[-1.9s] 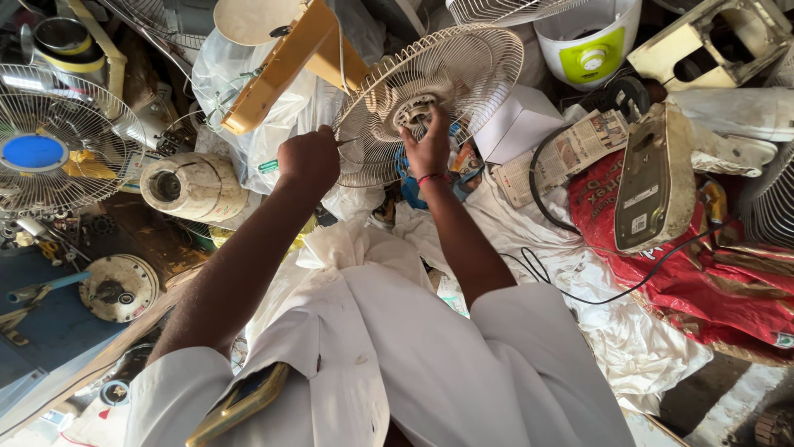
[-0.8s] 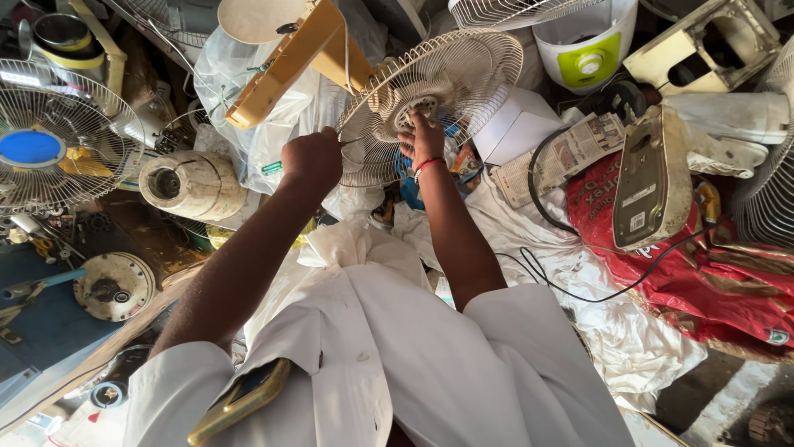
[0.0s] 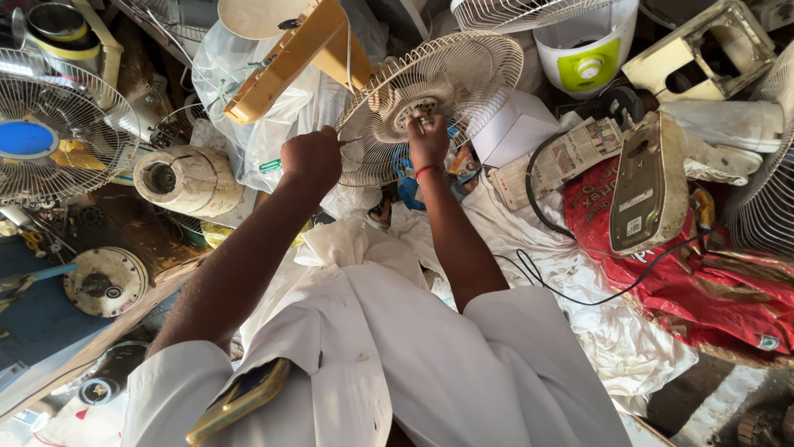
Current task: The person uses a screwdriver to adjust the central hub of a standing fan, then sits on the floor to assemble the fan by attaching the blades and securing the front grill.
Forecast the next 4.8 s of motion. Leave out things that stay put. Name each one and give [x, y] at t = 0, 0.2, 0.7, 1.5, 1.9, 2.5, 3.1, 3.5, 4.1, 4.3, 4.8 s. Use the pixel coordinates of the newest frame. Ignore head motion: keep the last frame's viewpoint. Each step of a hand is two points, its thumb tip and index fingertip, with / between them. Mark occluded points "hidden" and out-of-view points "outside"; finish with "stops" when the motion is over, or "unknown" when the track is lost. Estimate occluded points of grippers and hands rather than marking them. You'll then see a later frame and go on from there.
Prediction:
green and yellow screwdriver: [308, 153] [308, 154] [306, 169] [245, 230] [210, 264] [181, 358] [176, 332] [190, 351] [208, 375] [213, 383] outside
beige plastic grill lock ring: [422, 119] [420, 130] [428, 166] [420, 178] [330, 197] [152, 343] [155, 328] hidden hidden hidden hidden
round beige plastic blade cap: hidden hidden hidden hidden [198, 279] [166, 388] [179, 345] [201, 304] [230, 247] [234, 220] [224, 212]
left hand: [331, 153]/[324, 145] [330, 153]/[323, 146] [337, 159]/[322, 160] [304, 189]/[294, 190] [174, 251]/[206, 239] [140, 377]/[151, 360] [154, 335]/[168, 325] [190, 299]/[206, 294] [192, 323]/[207, 316] [194, 382]/[208, 373] outside/[229, 439]
right hand: [406, 99]/[421, 97] [408, 123]/[426, 103] [422, 151]/[434, 145] [422, 159]/[423, 157] [340, 206]/[331, 187] [147, 340]/[148, 338] [155, 339]/[156, 326] [189, 322]/[188, 315] [226, 236]/[230, 236] [226, 206]/[237, 206] [225, 210]/[225, 198]

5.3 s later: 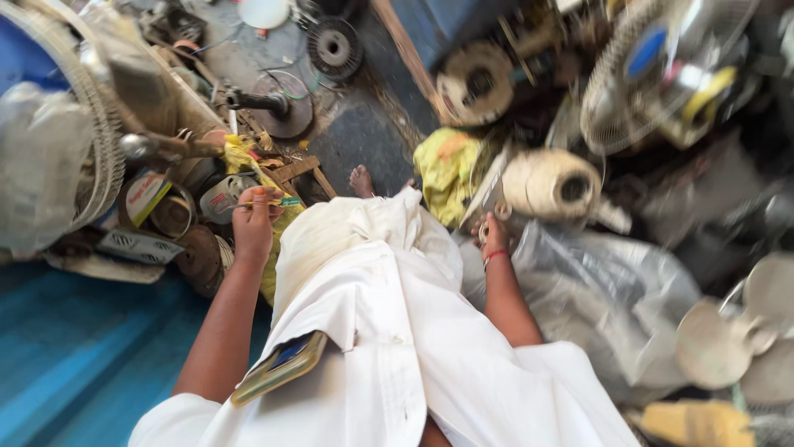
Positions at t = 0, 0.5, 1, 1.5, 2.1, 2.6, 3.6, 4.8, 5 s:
green and yellow screwdriver: [263, 204] [295, 145] outside outside outside outside outside outside outside
beige plastic grill lock ring: [484, 231] [362, 140] [340, 42] outside outside outside outside outside outside
left hand: [260, 190]/[273, 190] [274, 126]/[294, 126] [211, 56]/[215, 46] outside outside outside outside outside outside
right hand: [488, 196]/[478, 201] [351, 152]/[346, 128] [329, 25]/[329, 16] outside outside outside outside outside outside

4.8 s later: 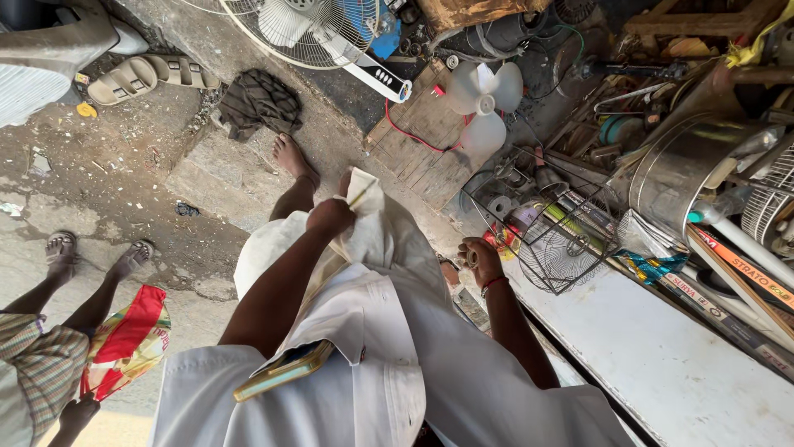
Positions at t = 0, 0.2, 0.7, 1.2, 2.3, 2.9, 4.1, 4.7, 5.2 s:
green and yellow screwdriver: [355, 201] [307, 133] [332, 204] [349, 250] [285, 162] [364, 107] [414, 72] stops
beige plastic grill lock ring: [465, 258] [465, 247] [453, 177] [422, 115] [423, 107] [415, 114] hidden hidden hidden
left hand: [349, 213]/[346, 217] [314, 152]/[311, 156] [362, 269]/[356, 272] [347, 262]/[340, 269] [275, 154]/[280, 150] [356, 100]/[362, 92] [332, 204]/[330, 207] [309, 61]/[286, 62] [298, 43]/[287, 44]
right hand: [467, 234]/[460, 233] [463, 229]/[457, 225] [443, 168]/[443, 162] [415, 90]/[413, 101] [409, 81]/[407, 95] [398, 107]/[393, 101] [380, 46]/[379, 30] [342, 57]/[340, 27] [341, 55]/[345, 36]

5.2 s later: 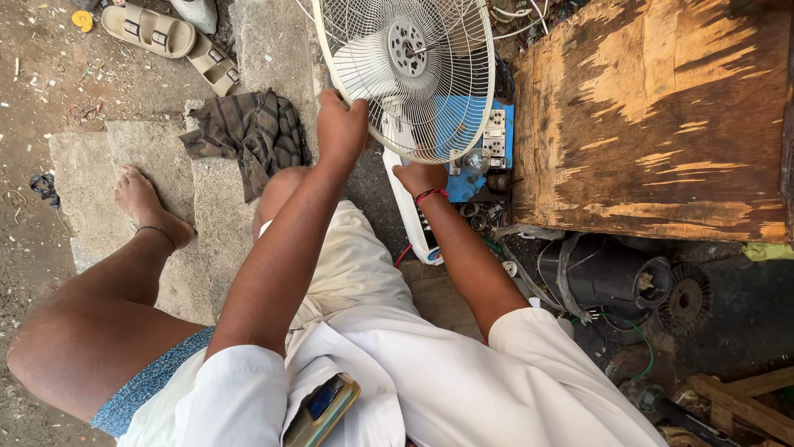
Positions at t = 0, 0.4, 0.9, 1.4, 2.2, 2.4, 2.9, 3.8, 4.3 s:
beige plastic grill lock ring: hidden hidden hidden hidden hidden hidden hidden [360, 80] [341, 69]
white fan with rear grill and button panel: [403, 77] [395, 77] [369, 76] [359, 87] [339, 87] [339, 90] [336, 93] [338, 92] [327, 91]
left hand: [361, 101]/[346, 97] [331, 110]/[323, 105] [287, 132]/[290, 124] [277, 149]/[279, 136] [261, 155]/[268, 143] [271, 167]/[274, 151] [270, 173]/[267, 155] [273, 169]/[270, 153] [245, 128]/[248, 134]
right hand: [392, 167]/[411, 155] [388, 164]/[408, 148] [375, 168]/[395, 150] [369, 162]/[388, 151] [354, 98]/[372, 86] [353, 102]/[371, 91] [363, 107]/[375, 102] [343, 94]/[353, 65] [329, 77]/[336, 52]

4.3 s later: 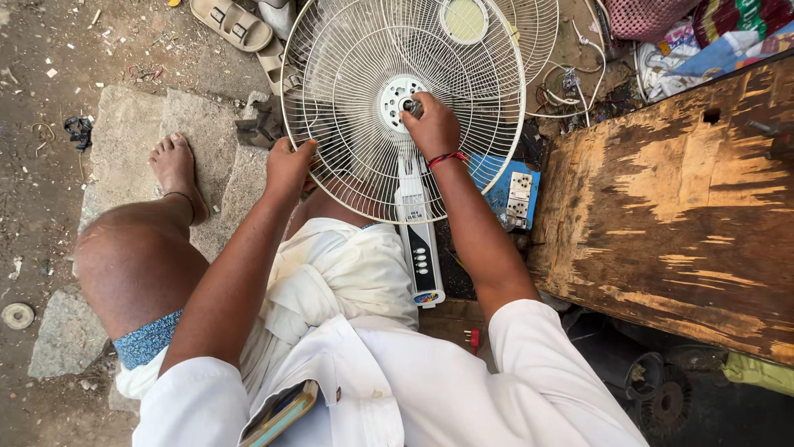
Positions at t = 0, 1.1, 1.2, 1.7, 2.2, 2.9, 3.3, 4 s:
left hand: [315, 135]/[313, 140] [306, 150]/[309, 144] stops
right hand: [399, 111]/[411, 93] [419, 101]/[421, 89] [412, 117]/[414, 104] [419, 131]/[427, 97] [422, 125]/[427, 93] [405, 125]/[402, 96] stops

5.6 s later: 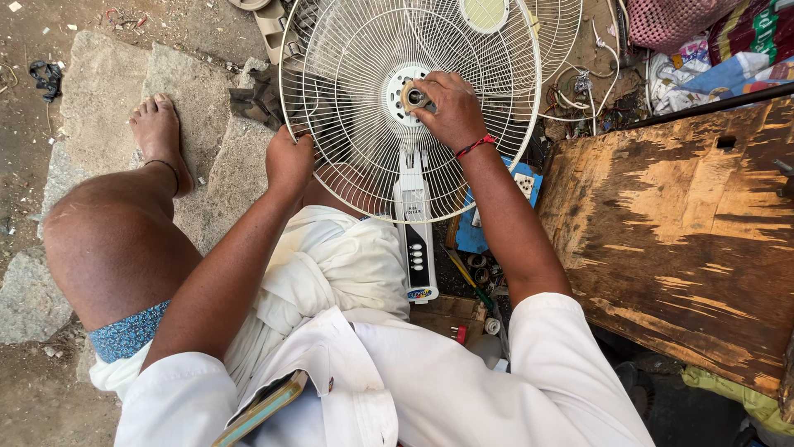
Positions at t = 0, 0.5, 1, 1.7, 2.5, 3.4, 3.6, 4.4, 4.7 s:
right hand: [413, 116]/[416, 85] [408, 114]/[424, 90] [415, 120]/[419, 85] [410, 139]/[424, 116] [423, 122]/[452, 88] [444, 127]/[440, 101] [432, 131]/[426, 126] [411, 121]/[431, 67] [421, 118]/[414, 69]

